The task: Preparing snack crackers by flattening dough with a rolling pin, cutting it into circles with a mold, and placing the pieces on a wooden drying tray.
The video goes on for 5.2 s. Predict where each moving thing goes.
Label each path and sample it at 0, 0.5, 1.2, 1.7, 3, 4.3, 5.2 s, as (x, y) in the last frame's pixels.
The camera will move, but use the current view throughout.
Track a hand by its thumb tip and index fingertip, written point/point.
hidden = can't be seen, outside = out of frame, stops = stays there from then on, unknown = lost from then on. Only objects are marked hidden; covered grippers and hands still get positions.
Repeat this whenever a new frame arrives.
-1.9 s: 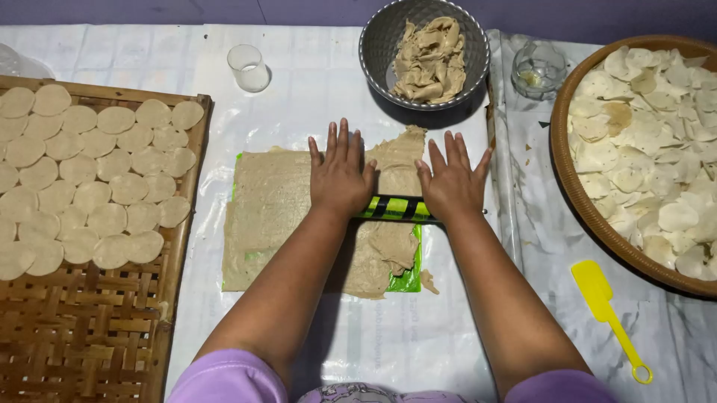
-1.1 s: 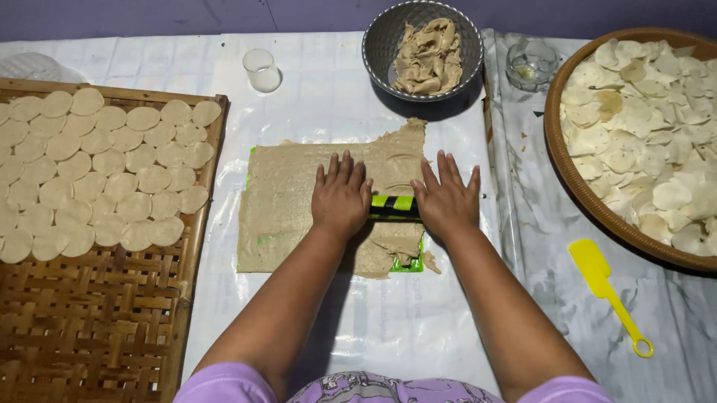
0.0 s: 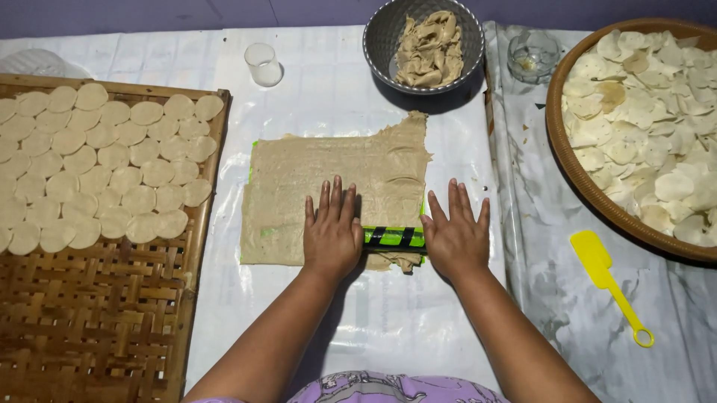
black and green striped rolling pin: (398, 238) (395, 265) (401, 254) (413, 206) (406, 168) (409, 151) (394, 99)
left hand: (356, 223)/(353, 188) (355, 272)/(359, 244) (363, 259)/(360, 228) (386, 168)/(376, 143) (377, 130)/(363, 109) (369, 130)/(361, 119) (322, 83)/(315, 49)
right hand: (422, 213)/(431, 196) (425, 277)/(430, 245) (428, 269)/(442, 235) (436, 170)/(451, 151) (425, 127)/(443, 109) (412, 146)/(436, 130) (431, 130)/(434, 108)

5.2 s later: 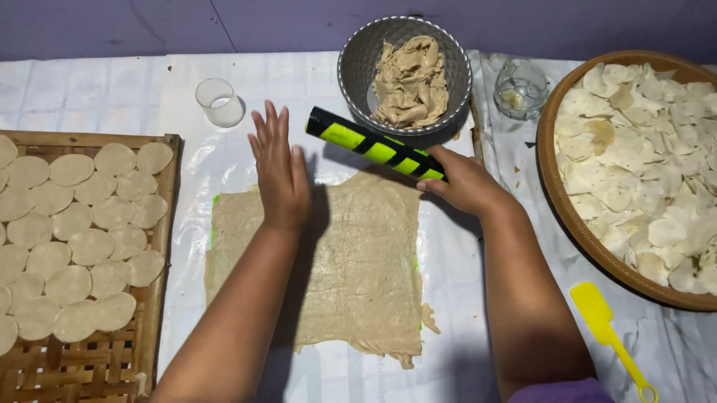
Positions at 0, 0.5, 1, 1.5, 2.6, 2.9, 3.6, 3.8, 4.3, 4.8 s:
black and green striped rolling pin: (381, 148) (387, 197) (373, 179) (389, 279) (392, 339) (391, 364) (473, 278) (486, 260) (486, 258) (467, 272)
left hand: (295, 145)/(284, 106) (344, 173)/(334, 153) (319, 132)/(305, 104) (342, 222)/(309, 187) (353, 322)/(345, 277) (362, 379)/(346, 330) (337, 398)/(323, 347) outside/(344, 357) outside/(295, 366) (234, 381)/(207, 345)
right hand: (425, 186)/(426, 158) (390, 187)/(410, 169) (401, 196)/(406, 169) (414, 285)/(423, 262) (413, 312)/(425, 276) (408, 368)/(419, 315) (477, 336)/(507, 308) (483, 312)/(517, 290) (486, 302)/(511, 264) (348, 217)/(359, 189)

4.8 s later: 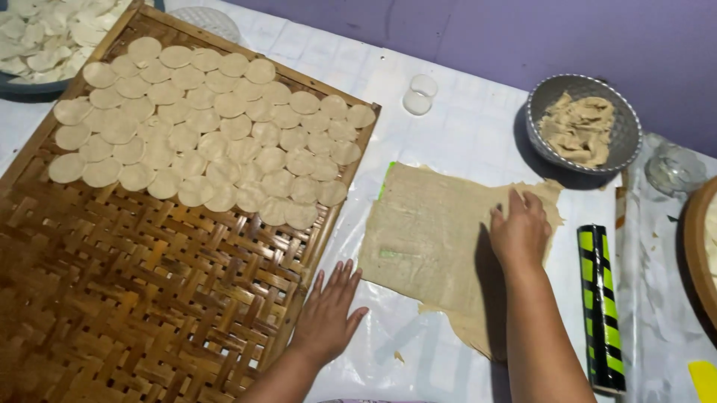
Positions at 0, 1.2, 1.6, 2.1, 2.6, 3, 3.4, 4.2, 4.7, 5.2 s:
small clear plastic cup mold: (420, 95) (381, 240) (371, 258) (368, 252) (373, 252) (401, 272) (399, 271) (437, 284) (434, 288) (476, 293)
left hand: (365, 307)/(355, 268) (359, 298)/(348, 263) (358, 299)/(347, 263) (358, 297)/(344, 265) (359, 300)/(349, 267) (355, 301)/(346, 267) stops
right hand: (496, 212)/(512, 193) (399, 261)/(395, 254) (387, 278)/(382, 269) (353, 257)/(363, 245) (369, 242)/(374, 232) (393, 269)/(398, 255) (387, 267)/(394, 257) (430, 280)/(434, 265) (421, 286)/(427, 275) (470, 287)/(473, 273)

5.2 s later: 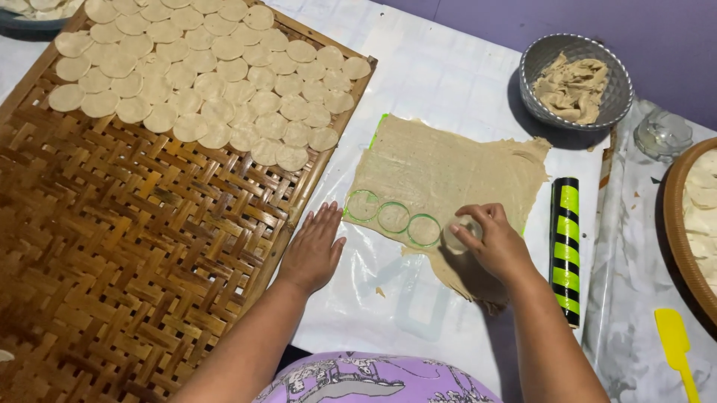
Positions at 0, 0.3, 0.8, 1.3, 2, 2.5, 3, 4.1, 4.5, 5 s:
small clear plastic cup mold: (462, 233) (456, 242) (458, 239) (494, 253) (493, 244) (373, 175) (371, 173) (404, 184) (440, 188) (436, 197)
right hand: (456, 228)/(460, 217) (445, 239)/(450, 228) (452, 232)/(455, 222) (488, 248)/(491, 238) (490, 225)/(495, 225) (365, 167)/(375, 155) (358, 170)/(371, 161) (392, 176)/(402, 172) (430, 180)/(441, 172) (424, 189)/(436, 184)

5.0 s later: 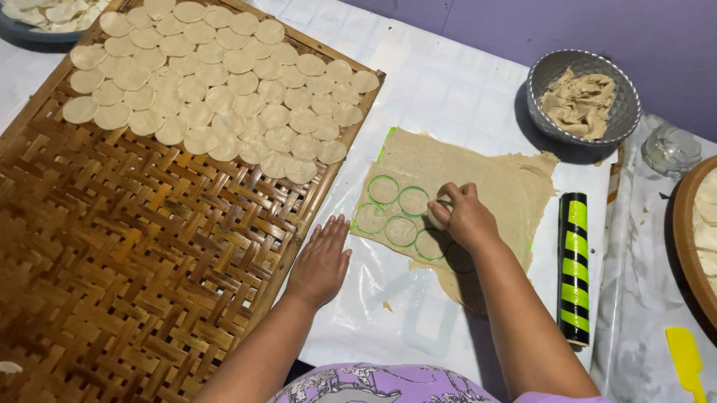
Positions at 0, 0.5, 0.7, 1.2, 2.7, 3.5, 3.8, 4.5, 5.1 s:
small clear plastic cup mold: (443, 210) (476, 216) (478, 225) (475, 222) (427, 175) (390, 156) (410, 151) (419, 167) (453, 183)
right hand: (431, 203)/(442, 198) (469, 206)/(478, 199) (471, 217)/(478, 210) (466, 214)/(475, 209) (419, 165)/(429, 157) (377, 150)/(388, 146) (402, 138)/(411, 132) (409, 160)/(418, 158) (442, 174)/(451, 171)

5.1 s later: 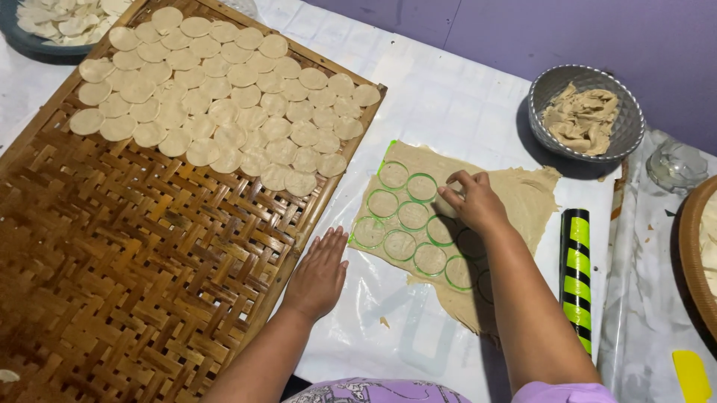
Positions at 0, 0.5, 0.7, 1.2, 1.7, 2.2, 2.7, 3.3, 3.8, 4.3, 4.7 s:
small clear plastic cup mold: (453, 197) (450, 197) (478, 197) (482, 208) (517, 211) (515, 221) (554, 198) (535, 202) (530, 191) (505, 192) (504, 191)
right hand: (441, 188)/(450, 185) (441, 185)/(450, 184) (470, 183)/(480, 180) (473, 196)/(483, 196) (511, 197)/(520, 194) (507, 209)/(516, 209) (555, 181)/(562, 182) (532, 187)/(538, 190) (527, 172)/(534, 175) (500, 178)/(507, 178) (499, 174)/(506, 176)

